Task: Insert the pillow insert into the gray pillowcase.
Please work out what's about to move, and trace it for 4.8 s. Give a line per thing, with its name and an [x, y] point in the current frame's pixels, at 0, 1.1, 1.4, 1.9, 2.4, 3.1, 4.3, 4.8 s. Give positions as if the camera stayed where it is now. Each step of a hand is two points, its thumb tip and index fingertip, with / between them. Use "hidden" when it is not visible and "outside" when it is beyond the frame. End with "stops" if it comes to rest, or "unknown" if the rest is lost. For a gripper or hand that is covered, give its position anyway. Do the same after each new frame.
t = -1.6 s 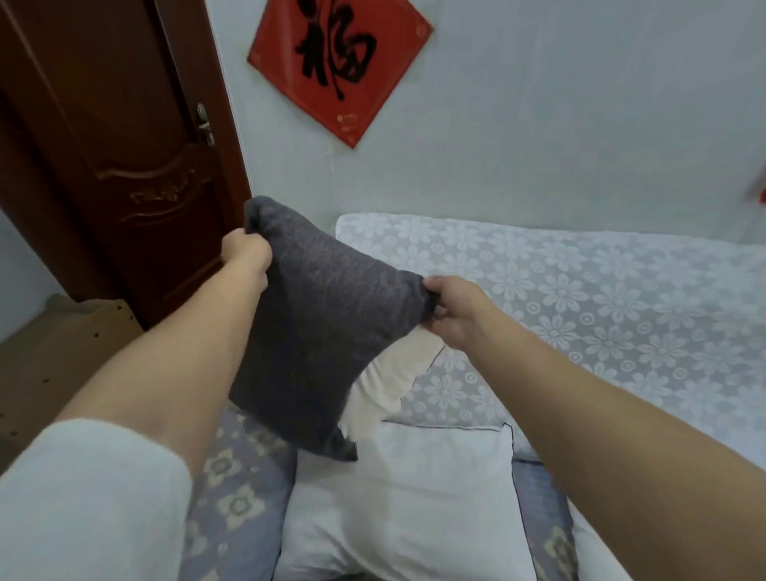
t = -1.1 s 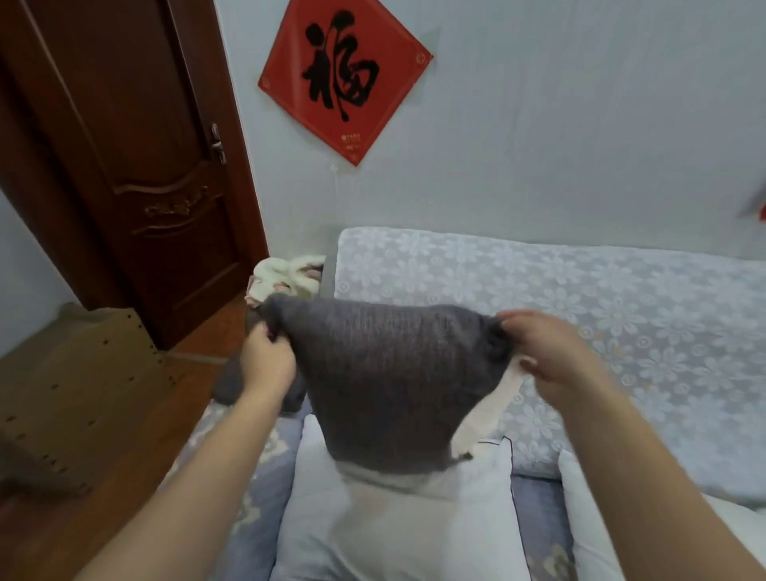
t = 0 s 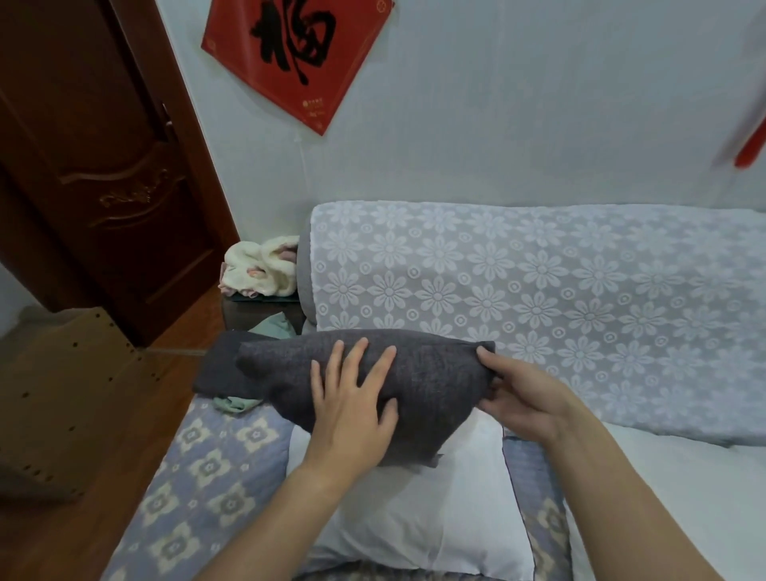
gray zippered pillowcase: [377, 386] [370, 449] [356, 448] [351, 473] [332, 456] [332, 439] [319, 446] [340, 464]
white pillow insert with red piping: hidden [372, 404] [352, 412] [345, 467] [322, 441] [326, 427] [309, 473] [335, 428]
left hand: [393, 400]/[392, 346] [288, 398]/[254, 369] [220, 422]/[220, 396] [192, 502]/[202, 480] [185, 438]/[193, 431] [197, 471]/[188, 468] [182, 481]/[192, 469] [191, 422]/[213, 425]
right hand: [471, 356]/[457, 359] [379, 421]/[366, 405] [354, 459]/[326, 419] [296, 523]/[273, 496] [274, 494]/[244, 465] [233, 498]/[218, 475] [456, 403]/[451, 384] [483, 379]/[465, 378]

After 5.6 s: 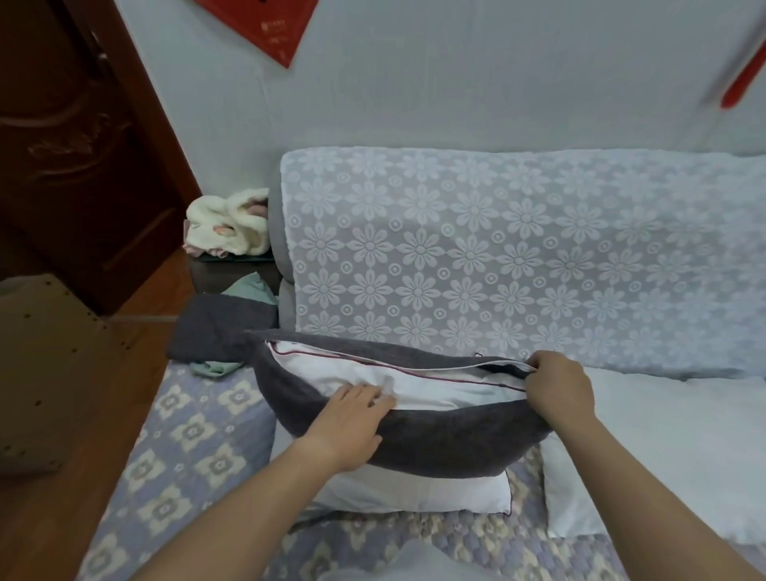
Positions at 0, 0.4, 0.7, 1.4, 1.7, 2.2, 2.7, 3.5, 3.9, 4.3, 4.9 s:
gray zippered pillowcase: [407, 425] [416, 421] [408, 428] [415, 399] [395, 368] [391, 435] [394, 440] [392, 423] [395, 434] [401, 439] [457, 480]
white pillow insert with red piping: [401, 383] [406, 375] [403, 390] [405, 339] [395, 330] [384, 397] [394, 432] [375, 387] [393, 406] [399, 414] [439, 440]
left hand: [381, 430]/[392, 394] [382, 427]/[391, 403] [321, 421]/[315, 415] [270, 347]/[268, 359] [234, 328]/[241, 333] [388, 435]/[387, 390] [429, 472]/[422, 443] [285, 437]/[279, 451] [352, 447]/[348, 411] [407, 433]/[402, 426] [578, 463]/[570, 458]
right hand: [543, 381]/[525, 375] [509, 426]/[511, 415] [523, 418]/[532, 424] [543, 321]/[556, 344] [556, 316]/[559, 342] [510, 366]/[520, 387] [543, 383]/[548, 409] [530, 384]/[518, 380] [547, 384]/[536, 383] [540, 407]/[529, 398] [574, 432]/[562, 437]

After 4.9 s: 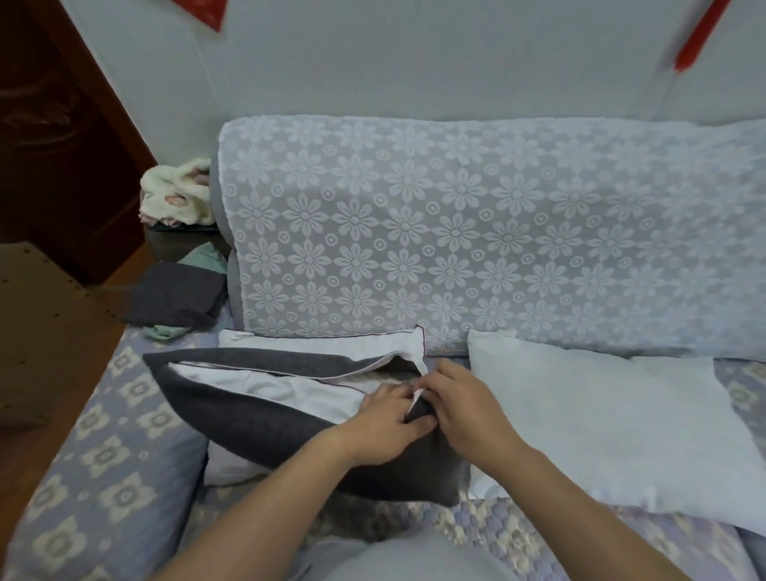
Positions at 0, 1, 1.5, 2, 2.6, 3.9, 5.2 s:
gray zippered pillowcase: [311, 429] [287, 446] [274, 460] [259, 463] [296, 449] [337, 440] [382, 482]
white pillow insert with red piping: [299, 393] [266, 439] [251, 472] [226, 476] [203, 446] [220, 401] [241, 419]
left hand: [433, 419]/[434, 416] [428, 440]/[428, 444] [421, 423]/[431, 425] [390, 425]/[386, 440] [321, 418]/[323, 433] [292, 382]/[290, 394] [290, 417]/[291, 426]
right hand: [426, 389]/[418, 394] [443, 449]/[438, 440] [428, 443]/[413, 437] [408, 434]/[409, 443] [433, 417]/[427, 422] [391, 405]/[397, 413] [363, 448]/[374, 451]

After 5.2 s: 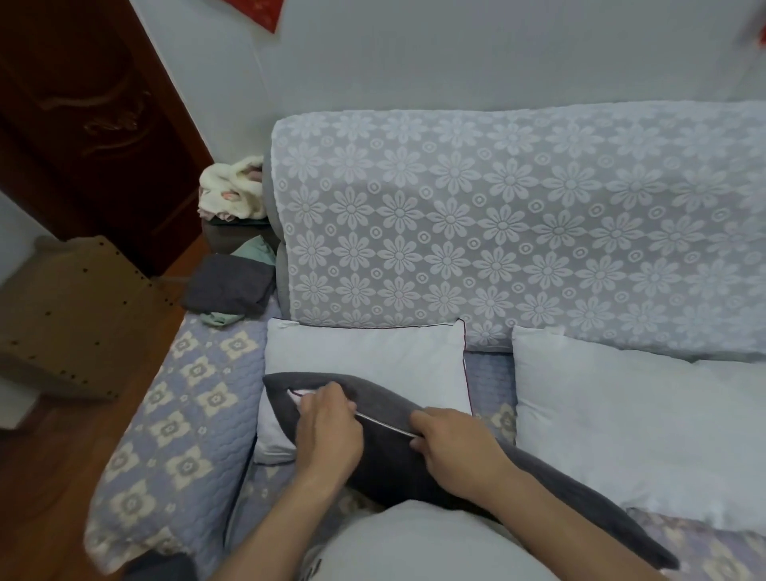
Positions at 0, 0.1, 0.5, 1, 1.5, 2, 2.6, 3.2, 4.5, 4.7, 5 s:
gray zippered pillowcase: [431, 467] [435, 468] [437, 473] [466, 472] [457, 489] [482, 471] outside outside hidden hidden hidden
gray zippered pillowcase: [229, 284] [229, 284] [229, 284] [229, 284] [229, 284] [229, 284] [229, 284] [229, 284] [229, 284] [225, 283] [210, 273]
left hand: [342, 398]/[344, 407] [327, 388]/[326, 397] [393, 435]/[394, 435] [324, 416]/[321, 418] [301, 450]/[303, 465] [336, 383]/[336, 395] outside/[765, 311] [725, 408]/[722, 400] [213, 419]/[194, 395] [212, 423]/[193, 400] [206, 391]/[197, 393]
right hand: [413, 432]/[424, 435] [424, 437]/[435, 441] [410, 448]/[417, 435] [405, 460]/[411, 449] [541, 507]/[528, 485] [613, 465]/[598, 467] outside outside [248, 305]/[256, 308] [249, 292]/[257, 298] [230, 253]/[242, 261]

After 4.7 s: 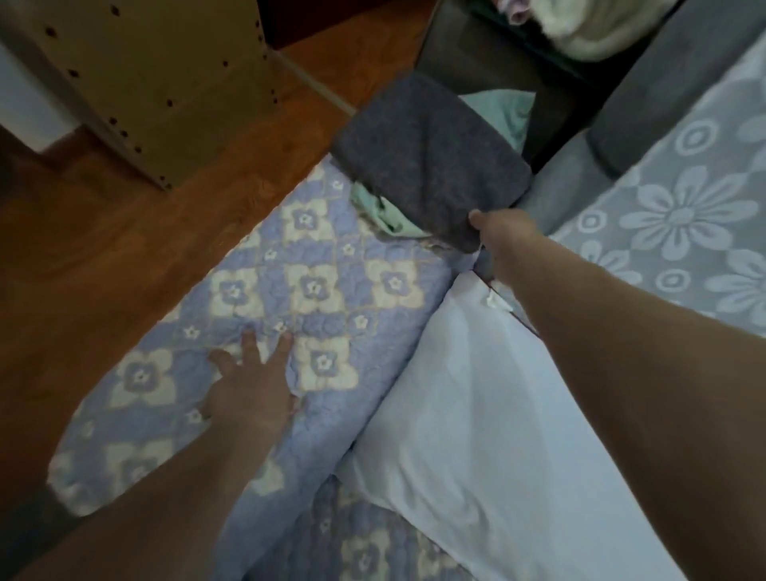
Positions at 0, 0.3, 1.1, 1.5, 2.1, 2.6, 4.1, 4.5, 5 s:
gray zippered pillowcase: [431, 159] [602, 194] outside outside outside outside outside outside outside
left hand: [298, 392]/[284, 331] [329, 373]/[303, 346] outside [628, 563]/[597, 473] outside outside outside [470, 563]/[467, 533] outside
right hand: [470, 208]/[470, 227] outside unknown

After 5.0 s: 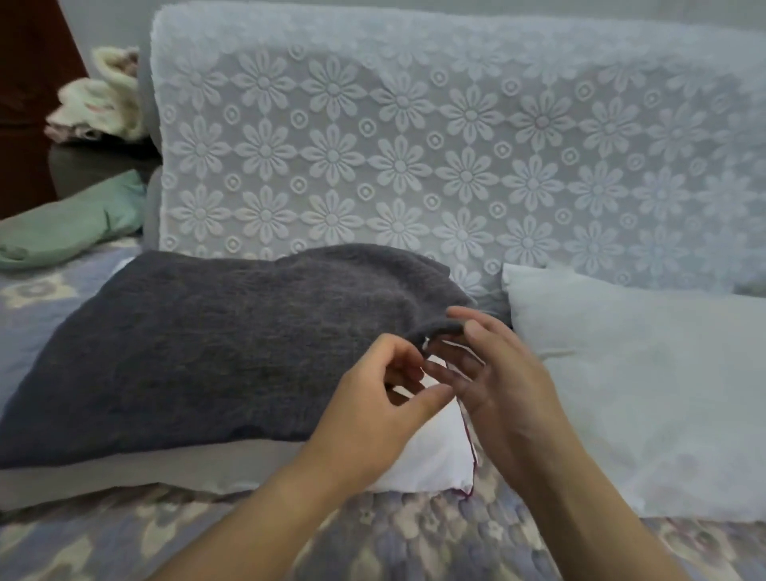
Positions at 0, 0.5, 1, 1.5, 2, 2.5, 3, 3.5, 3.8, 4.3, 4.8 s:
gray zippered pillowcase: [239, 353] [239, 347] [238, 349] [240, 349] [239, 351] [244, 351] [239, 352] [259, 355] stops
left hand: [450, 386]/[431, 375] [428, 336]/[404, 352] [405, 337]/[407, 362] [387, 353]/[384, 373] [421, 366]/[421, 389] [426, 388]/[416, 414] [398, 397]/[388, 415] [337, 400]/[327, 423] [335, 411]/[326, 433] [330, 424]/[319, 447] [331, 427]/[323, 452]
right hand: [459, 327]/[445, 316] [430, 332]/[435, 337] [414, 343]/[417, 349] [470, 334]/[464, 345] [444, 361]/[464, 319] [477, 387]/[494, 317] [473, 388]/[447, 369] [524, 375]/[527, 344] [509, 374]/[531, 433] [505, 430]/[488, 413] [405, 417]/[393, 385]

